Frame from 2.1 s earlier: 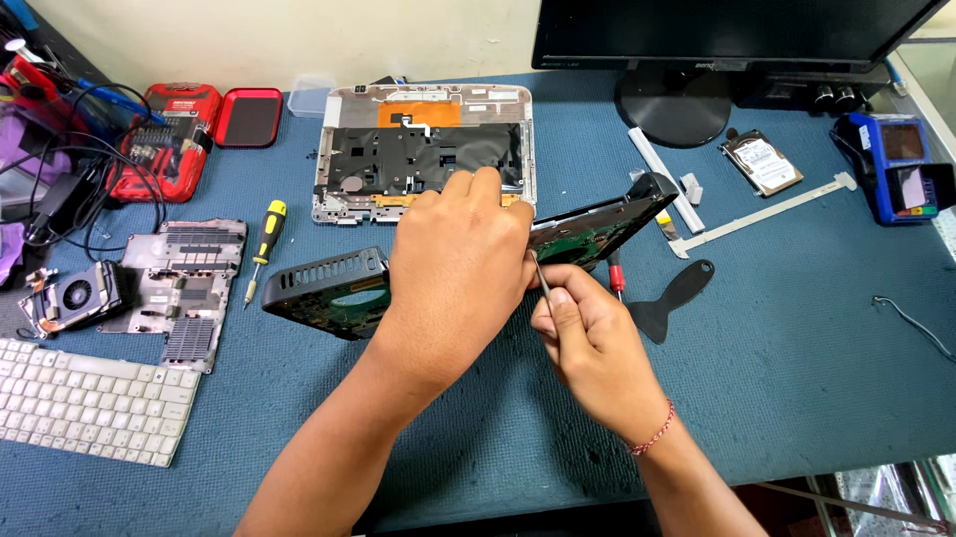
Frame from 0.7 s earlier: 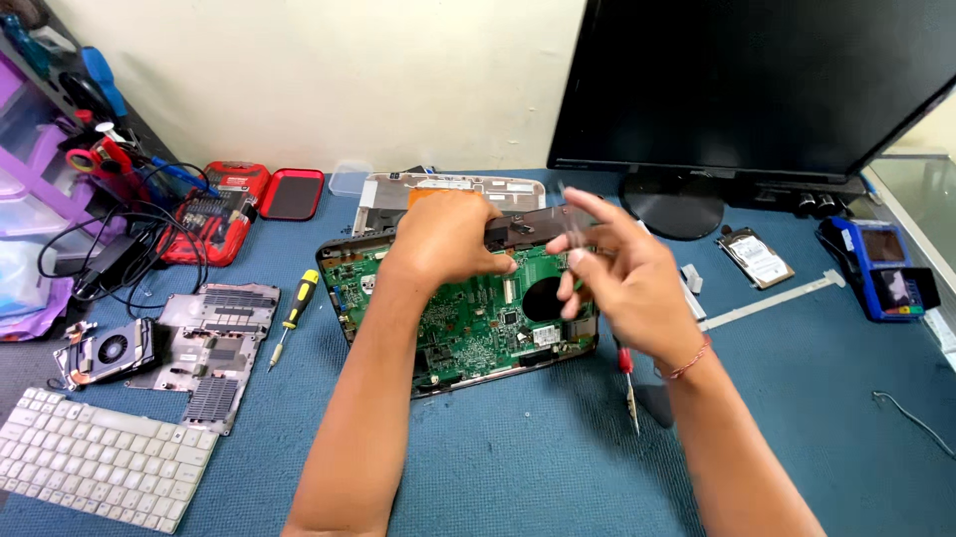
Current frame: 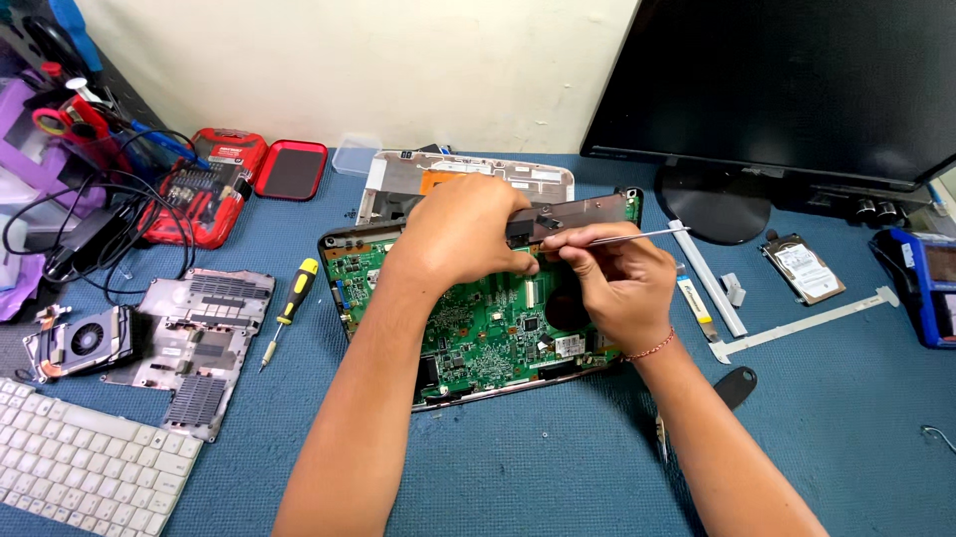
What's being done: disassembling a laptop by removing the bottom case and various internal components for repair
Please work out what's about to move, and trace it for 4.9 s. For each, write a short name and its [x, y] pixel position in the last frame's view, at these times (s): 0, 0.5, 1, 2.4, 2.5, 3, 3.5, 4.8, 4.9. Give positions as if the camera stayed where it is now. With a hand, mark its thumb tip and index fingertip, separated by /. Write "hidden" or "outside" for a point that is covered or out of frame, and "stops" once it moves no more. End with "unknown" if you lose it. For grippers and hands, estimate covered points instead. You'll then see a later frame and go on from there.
black laptop base with green motherboard: [481, 306] [479, 309] [481, 309] [475, 320] [474, 320] [470, 317] [475, 318] [515, 403] [536, 379]
metal tweezers: [615, 240] [615, 258] [617, 272] [644, 251] [625, 261] [592, 297] [610, 315] [719, 402] [749, 377]
left hand: [528, 270]/[515, 238] [530, 271]/[512, 237] [530, 269]/[508, 237] [534, 281]/[500, 250] [532, 278]/[498, 247] [526, 271]/[499, 244] [532, 282]/[507, 250] [543, 531]/[541, 519] outside/[511, 488]
right hand: [550, 245]/[561, 245] [557, 245]/[564, 262] [561, 248]/[563, 267] [575, 258]/[595, 260] [559, 263]/[577, 273] [550, 269]/[544, 290] [566, 283]/[555, 307] [679, 438]/[710, 422] [703, 411]/[733, 396]

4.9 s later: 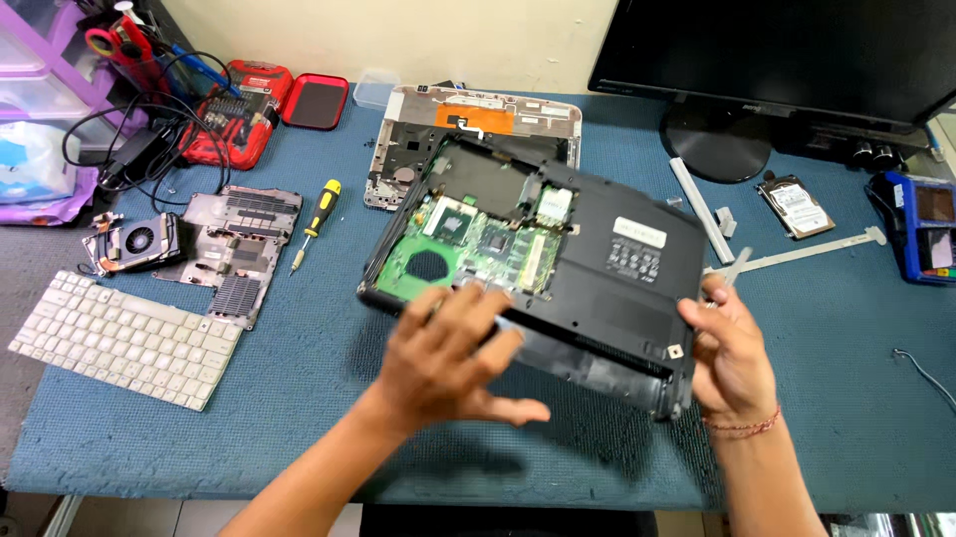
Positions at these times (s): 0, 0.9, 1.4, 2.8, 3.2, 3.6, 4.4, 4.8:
black laptop base with green motherboard: [538, 268] [538, 222] [533, 229] [435, 143] [444, 169] [470, 189] [427, 165] [464, 191]
metal tweezers: [729, 277] [770, 220] [789, 233] [566, 250] [677, 208] [714, 204] [532, 312] [711, 210]
left hand: [552, 423]/[512, 332] [380, 201]/[375, 177] [379, 207]/[368, 172] [317, 240]/[331, 200] [314, 239]/[336, 214] [355, 237]/[368, 211] [323, 236]/[331, 215] [362, 240]/[368, 212]
right hand: [685, 308]/[714, 297] [659, 220]/[712, 217] [654, 224]/[710, 227] [551, 297]/[571, 280] [628, 238]/[660, 232] [678, 235]/[702, 228] [549, 349]/[553, 337] [687, 253]/[706, 244]

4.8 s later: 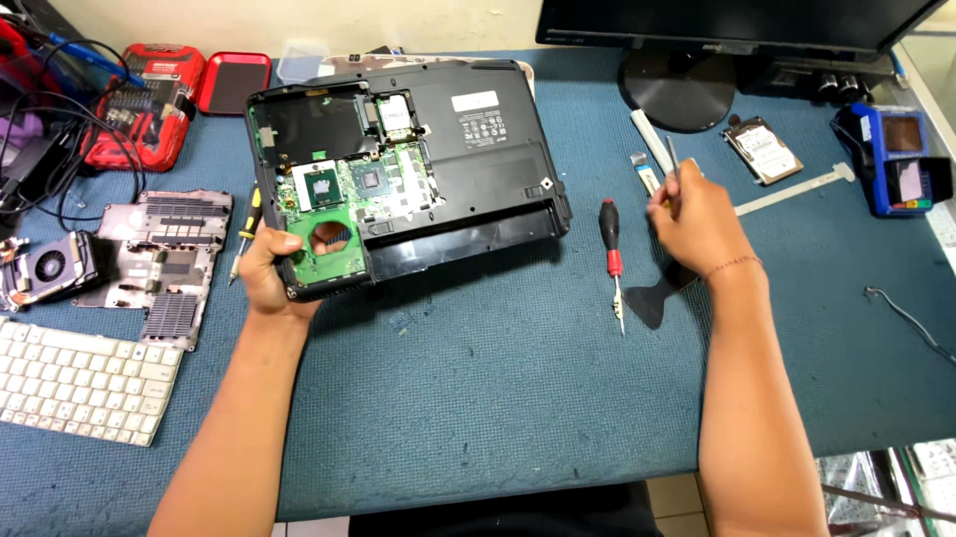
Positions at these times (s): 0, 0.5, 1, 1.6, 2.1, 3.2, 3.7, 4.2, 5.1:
black laptop base with green motherboard: [406, 172] [456, 219] [461, 293] [472, 306] [471, 306] [472, 212] [482, 187] [475, 239] [476, 269]
metal tweezers: [674, 164] [647, 182] [614, 238] [618, 228] [611, 235] [595, 244] [613, 229] [631, 215] [625, 214]
left hand: [297, 240]/[299, 208] [338, 259]/[340, 219] [344, 256]/[354, 303] [332, 280]/[336, 316] [345, 275]/[355, 292] [230, 223]/[277, 169] [251, 203]/[287, 196] [341, 260]/[355, 286] [319, 321]/[324, 316]
right hand: [652, 213]/[671, 201] [608, 184]/[630, 193] [581, 251]/[606, 234] [589, 217]/[607, 229] [578, 234]/[599, 233] [597, 209]/[571, 253] [620, 226]/[609, 218] [632, 170]/[630, 198] [585, 258]/[618, 233]

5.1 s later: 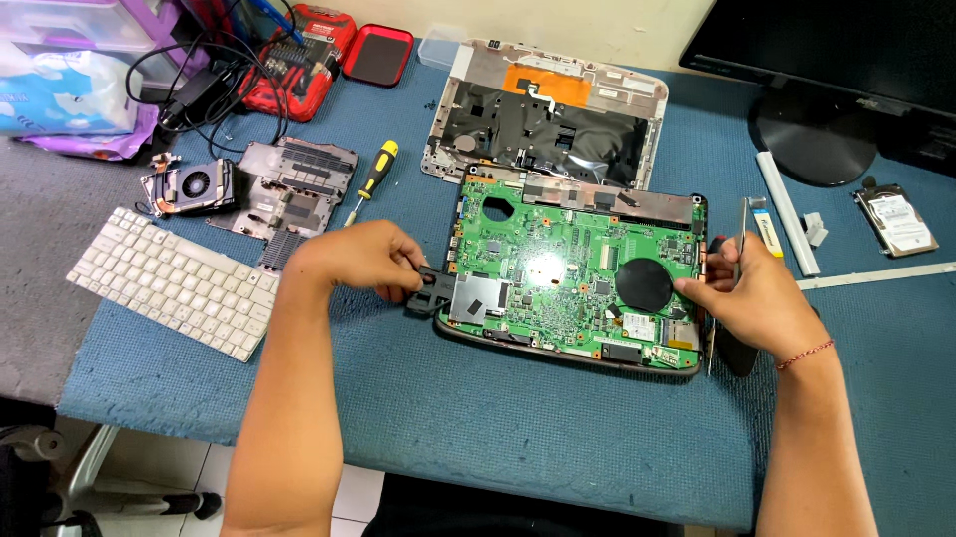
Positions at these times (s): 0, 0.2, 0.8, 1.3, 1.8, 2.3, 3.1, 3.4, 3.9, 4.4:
black laptop base with green motherboard: [574, 272] [574, 272] [573, 268] [583, 273] [586, 268] [581, 265] [580, 267] [576, 268] [573, 272] [568, 305]
metal tweezers: [739, 251] [739, 256] [730, 251] [725, 257] [715, 249] [712, 249] [715, 251] [764, 228] [730, 238] [747, 246]
black plastic slot filler card: [430, 291] [409, 281] [506, 206] [373, 122] stops
left hand: [417, 286]/[420, 283] [389, 266]/[401, 273] [487, 210]/[495, 214] [348, 151]/[341, 145] [377, 150]/[380, 141] [471, 348]/[491, 280] [461, 325]/[482, 280] [450, 324]/[474, 258] [455, 216]/[459, 187] [449, 255]/[456, 207]
right hand: [684, 286]/[727, 268] [679, 284]/[726, 270] [670, 272]/[721, 271] [672, 274]/[719, 279] [667, 275]/[715, 277] [663, 272]/[711, 276] [666, 275]/[713, 276] [709, 255]/[750, 261] [681, 259]/[719, 267] [697, 258]/[737, 269]

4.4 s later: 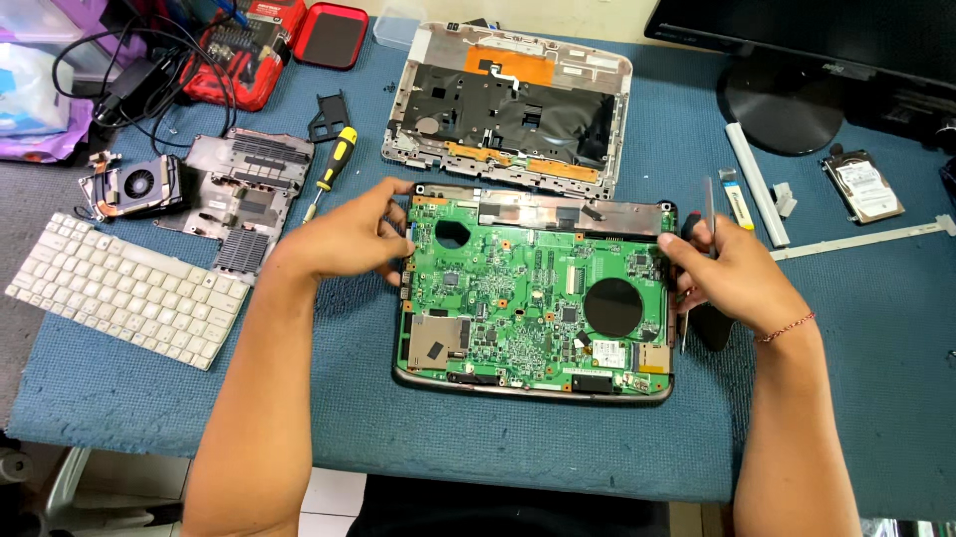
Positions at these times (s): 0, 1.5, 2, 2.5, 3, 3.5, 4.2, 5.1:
metal tweezers: [711, 227] [708, 194] stops
red and black screwdriver: [687, 306] [718, 219] [621, 224] [570, 243] [556, 251] [566, 246] [567, 248] [556, 251]
left hand: [412, 247]/[418, 196] [422, 207]/[423, 179] [525, 267]/[531, 218] [522, 236]/[520, 232] [510, 228]/[507, 237] [474, 199]/[470, 198] [441, 172]/[452, 168] [511, 232]/[514, 232]
right hand: [664, 239]/[704, 249] [740, 183]/[722, 192] [645, 211]/[642, 208] [583, 247]/[603, 253] [576, 259]/[594, 266] [580, 257]/[603, 257] [580, 259]/[606, 254] [576, 266]/[604, 252]

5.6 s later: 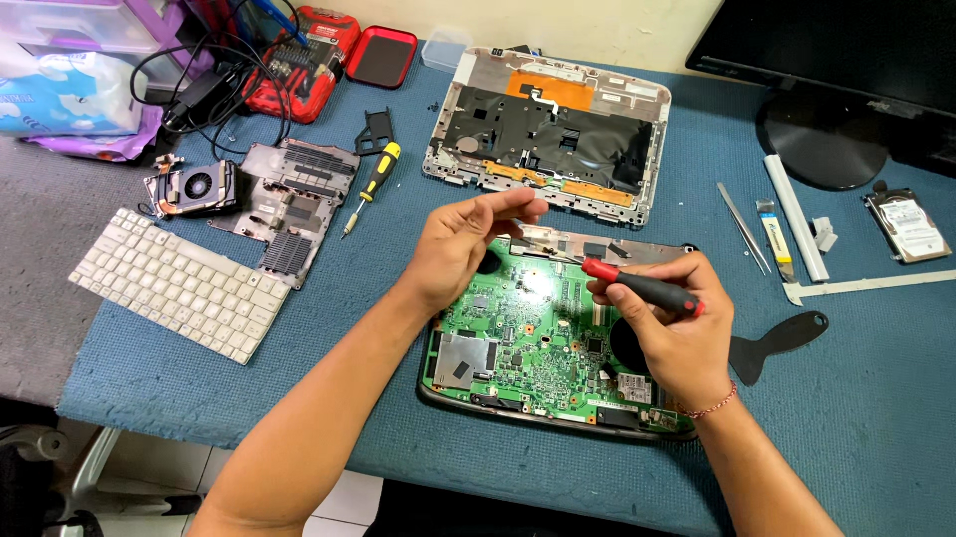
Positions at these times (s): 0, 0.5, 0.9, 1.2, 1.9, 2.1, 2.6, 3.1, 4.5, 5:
red and black screwdriver: [602, 270] [603, 269] [596, 271] [585, 277] [584, 277] [584, 276] [588, 276] [583, 275] [579, 277] [576, 279]
left hand: [486, 200]/[531, 192] [558, 261]/[557, 238] [550, 245]/[554, 253] [532, 238]/[534, 252] [531, 245]/[532, 254] [536, 247]/[536, 254] [539, 257]/[540, 235] [531, 248]/[530, 253] [526, 248]/[531, 258] [516, 239]/[525, 243]
right hand: [614, 288]/[646, 276] [616, 287]/[645, 276] [615, 286]/[638, 278] [600, 291]/[627, 281] [604, 291]/[633, 278] [597, 291]/[626, 278] [605, 290]/[633, 278] [594, 292]/[624, 279] [589, 293]/[620, 287] [584, 292]/[613, 292]

